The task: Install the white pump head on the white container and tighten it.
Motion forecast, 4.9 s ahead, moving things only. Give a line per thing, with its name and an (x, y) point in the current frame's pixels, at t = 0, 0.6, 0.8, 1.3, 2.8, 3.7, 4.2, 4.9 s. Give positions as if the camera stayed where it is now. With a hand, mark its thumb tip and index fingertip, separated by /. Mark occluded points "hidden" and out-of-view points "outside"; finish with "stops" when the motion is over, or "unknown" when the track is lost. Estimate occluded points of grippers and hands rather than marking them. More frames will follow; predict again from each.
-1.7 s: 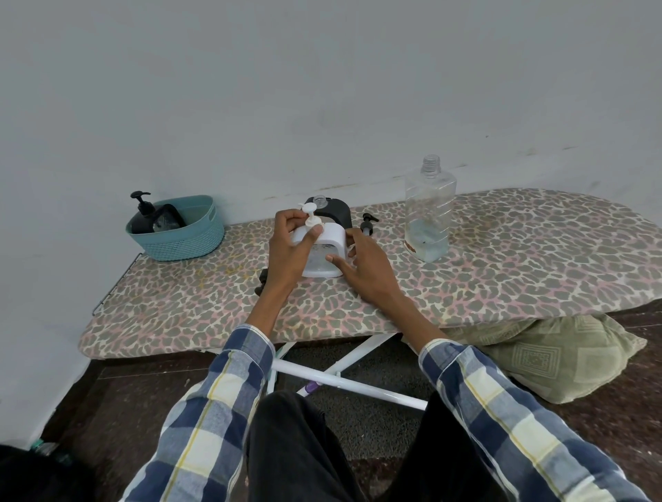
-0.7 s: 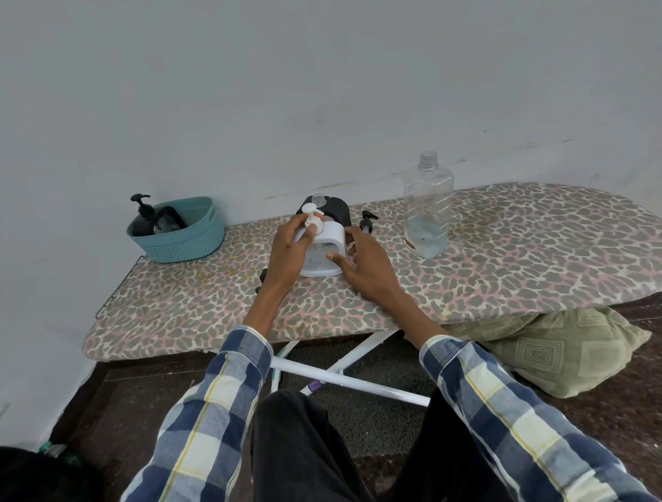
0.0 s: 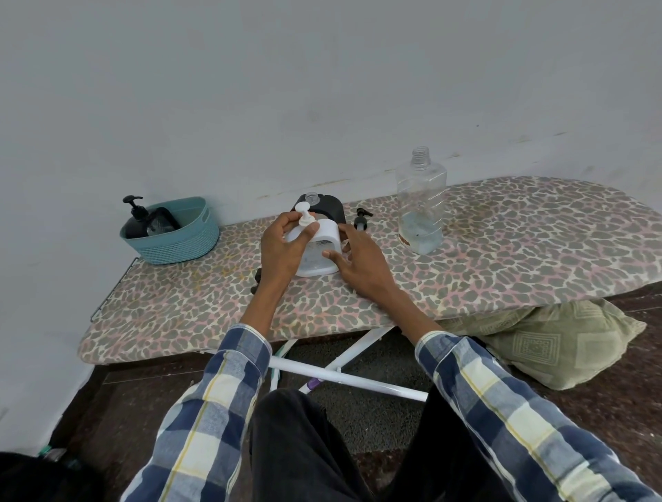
white square container: (317, 248) (316, 249) (317, 252) (316, 254) (314, 252) (244, 234) (171, 201) (163, 228)
white pump head: (304, 211) (305, 211) (306, 213) (307, 214) (306, 216) (231, 187) (163, 159) (147, 207)
left hand: (314, 226)/(304, 217) (315, 226)/(307, 218) (317, 226)/(305, 220) (325, 256)/(307, 239) (325, 252)/(296, 249) (185, 252)/(176, 246) (152, 250)/(129, 236) (163, 257)/(132, 238)
right hand: (324, 249)/(336, 227) (328, 242)/(328, 227) (331, 242)/(334, 231) (316, 230)/(313, 220) (305, 217)/(307, 206) (229, 239)/(249, 196) (156, 204)/(178, 170) (155, 230)/(165, 210)

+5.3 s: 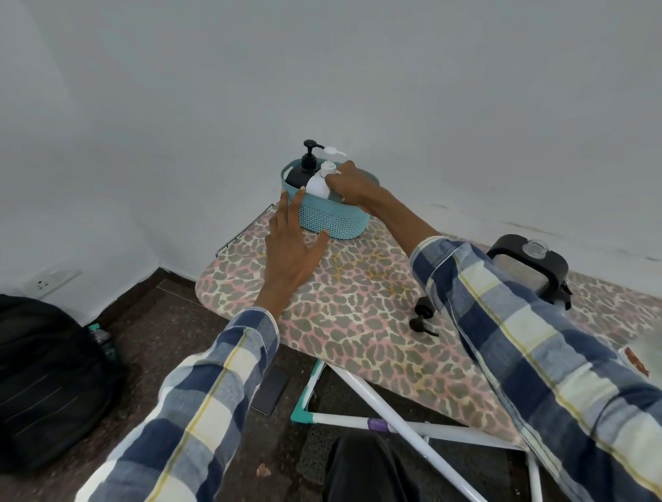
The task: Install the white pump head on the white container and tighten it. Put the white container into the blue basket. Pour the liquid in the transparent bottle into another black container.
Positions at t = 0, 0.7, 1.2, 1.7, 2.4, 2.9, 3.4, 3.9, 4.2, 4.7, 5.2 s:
black square container with clear window: (526, 269) (526, 269) (526, 269) (528, 272) (538, 290) (536, 285) (528, 288) (524, 287) (538, 292) (545, 296) (550, 298)
transparent plastic bottle: (647, 355) (647, 355) (647, 355) (647, 355) outside (650, 302) (623, 303) (626, 303) (617, 306) (617, 305) (623, 305)
left hand: (326, 232)/(301, 190) (352, 245)/(328, 216) (503, 292)/(468, 238) (577, 296)/(488, 250) (582, 329)/(508, 258) (567, 315)/(516, 277) (528, 314)/(509, 283) (519, 296)/(502, 261) (523, 291)/(518, 249) (525, 291)/(523, 256) (530, 292)/(528, 257)
right hand: (330, 182)/(335, 176) (409, 246)/(404, 211) (554, 305)/(541, 284) (646, 355)/(637, 334) (645, 355)/outside (630, 340)/outside (630, 349)/outside (639, 352)/outside (634, 352)/outside (642, 358)/outside outside

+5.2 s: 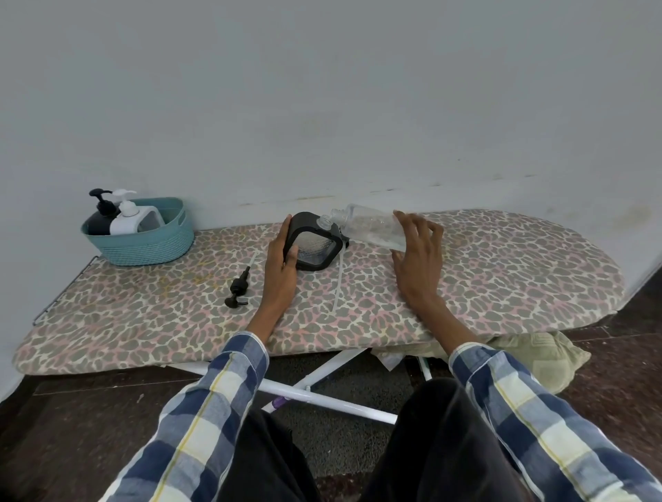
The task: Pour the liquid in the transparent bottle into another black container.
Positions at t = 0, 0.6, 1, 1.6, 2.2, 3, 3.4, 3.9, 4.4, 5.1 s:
transparent plastic bottle: (370, 228) (372, 222) (373, 217) (373, 212) (373, 211) (372, 208) stops
right hand: (397, 255)/(401, 215) (399, 246)/(399, 206) (404, 240)/(399, 198) (409, 235)/(396, 192) (414, 232)/(396, 191) (417, 228)/(394, 188) (420, 227)/(395, 187) (422, 225)/(394, 186) stops

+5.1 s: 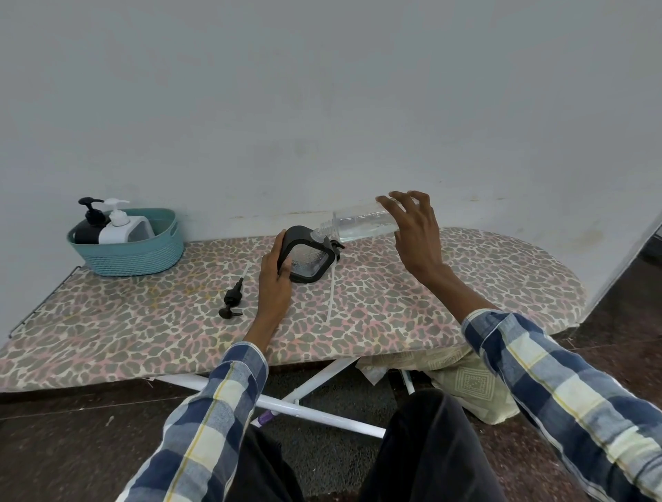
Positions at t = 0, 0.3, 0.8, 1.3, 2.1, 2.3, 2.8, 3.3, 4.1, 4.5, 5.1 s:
transparent plastic bottle: (364, 219) (363, 219) (364, 218) (364, 218) (363, 217) (362, 216) (362, 220) (363, 221) (363, 223) (358, 234) (378, 227)
right hand: (411, 237)/(385, 201) (413, 236)/(385, 200) (411, 235)/(385, 199) (411, 234)/(384, 198) (412, 231)/(383, 196) (412, 230)/(382, 195) (409, 235)/(383, 199) (408, 237)/(384, 201) (405, 237)/(385, 201) (376, 260)/(383, 224) (357, 259)/(383, 241)

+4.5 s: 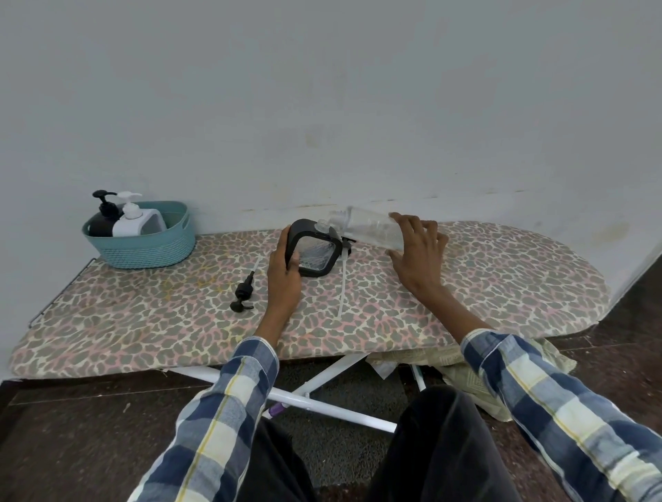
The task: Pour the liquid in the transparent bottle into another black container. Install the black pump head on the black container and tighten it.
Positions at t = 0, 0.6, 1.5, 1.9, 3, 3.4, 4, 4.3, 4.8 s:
black pump head: (243, 293) (243, 293) (243, 293) (243, 293) (256, 220) (253, 197) (294, 204) (302, 218) (304, 218)
transparent plastic bottle: (370, 228) (391, 220) stops
left hand: (294, 253)/(285, 229) (292, 255)/(287, 236) (288, 248)/(283, 241) (284, 251)/(285, 249) (274, 223)/(266, 211) (265, 207)/(246, 185) (300, 220)/(303, 181) (308, 234)/(315, 198) (314, 228)/(301, 189)
right hand: (389, 254)/(396, 217) (369, 253)/(396, 235) (312, 255)/(339, 227) (319, 264)/(331, 236) stops

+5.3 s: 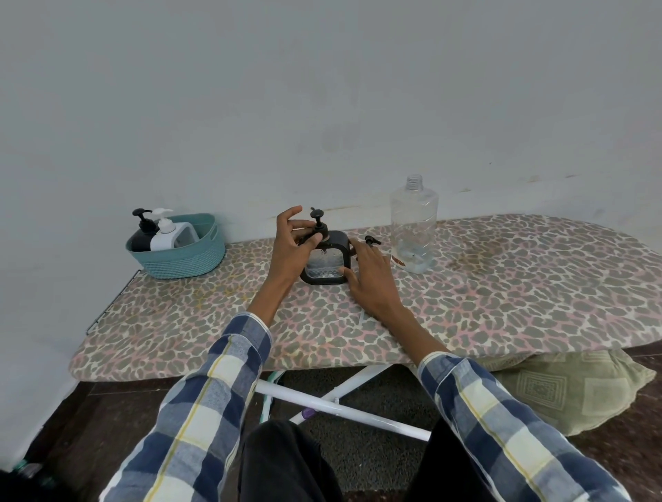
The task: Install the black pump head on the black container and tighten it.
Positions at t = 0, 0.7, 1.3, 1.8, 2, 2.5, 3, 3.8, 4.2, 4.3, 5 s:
black square container with clear window: (326, 258) (326, 259) (326, 259) (331, 255) (334, 253) (325, 236) (333, 244) (322, 277) (324, 277) (325, 277) (320, 274)
black pump head: (319, 223) (319, 224) (319, 224) (314, 221) (311, 212) (291, 187) (300, 195) (311, 241) stops
left hand: (317, 236)/(300, 211) (313, 234)/(311, 220) (316, 233)/(322, 224) (326, 232)/(317, 226) (321, 227)/(321, 220) (309, 196)/(307, 201) (316, 202)/(315, 207) (337, 272)/(310, 244) (343, 274)/(316, 244) (343, 275)/(317, 243) (340, 295)/(308, 247)
right hand: (342, 268)/(350, 242) (342, 267)/(351, 241) (343, 268)/(350, 241) (349, 254)/(352, 237) (353, 238)/(343, 238) (314, 251)/(339, 219) (340, 236)/(329, 242) (311, 248)/(311, 244) (315, 252)/(310, 241) (315, 252)/(308, 244) (302, 270)/(315, 241)

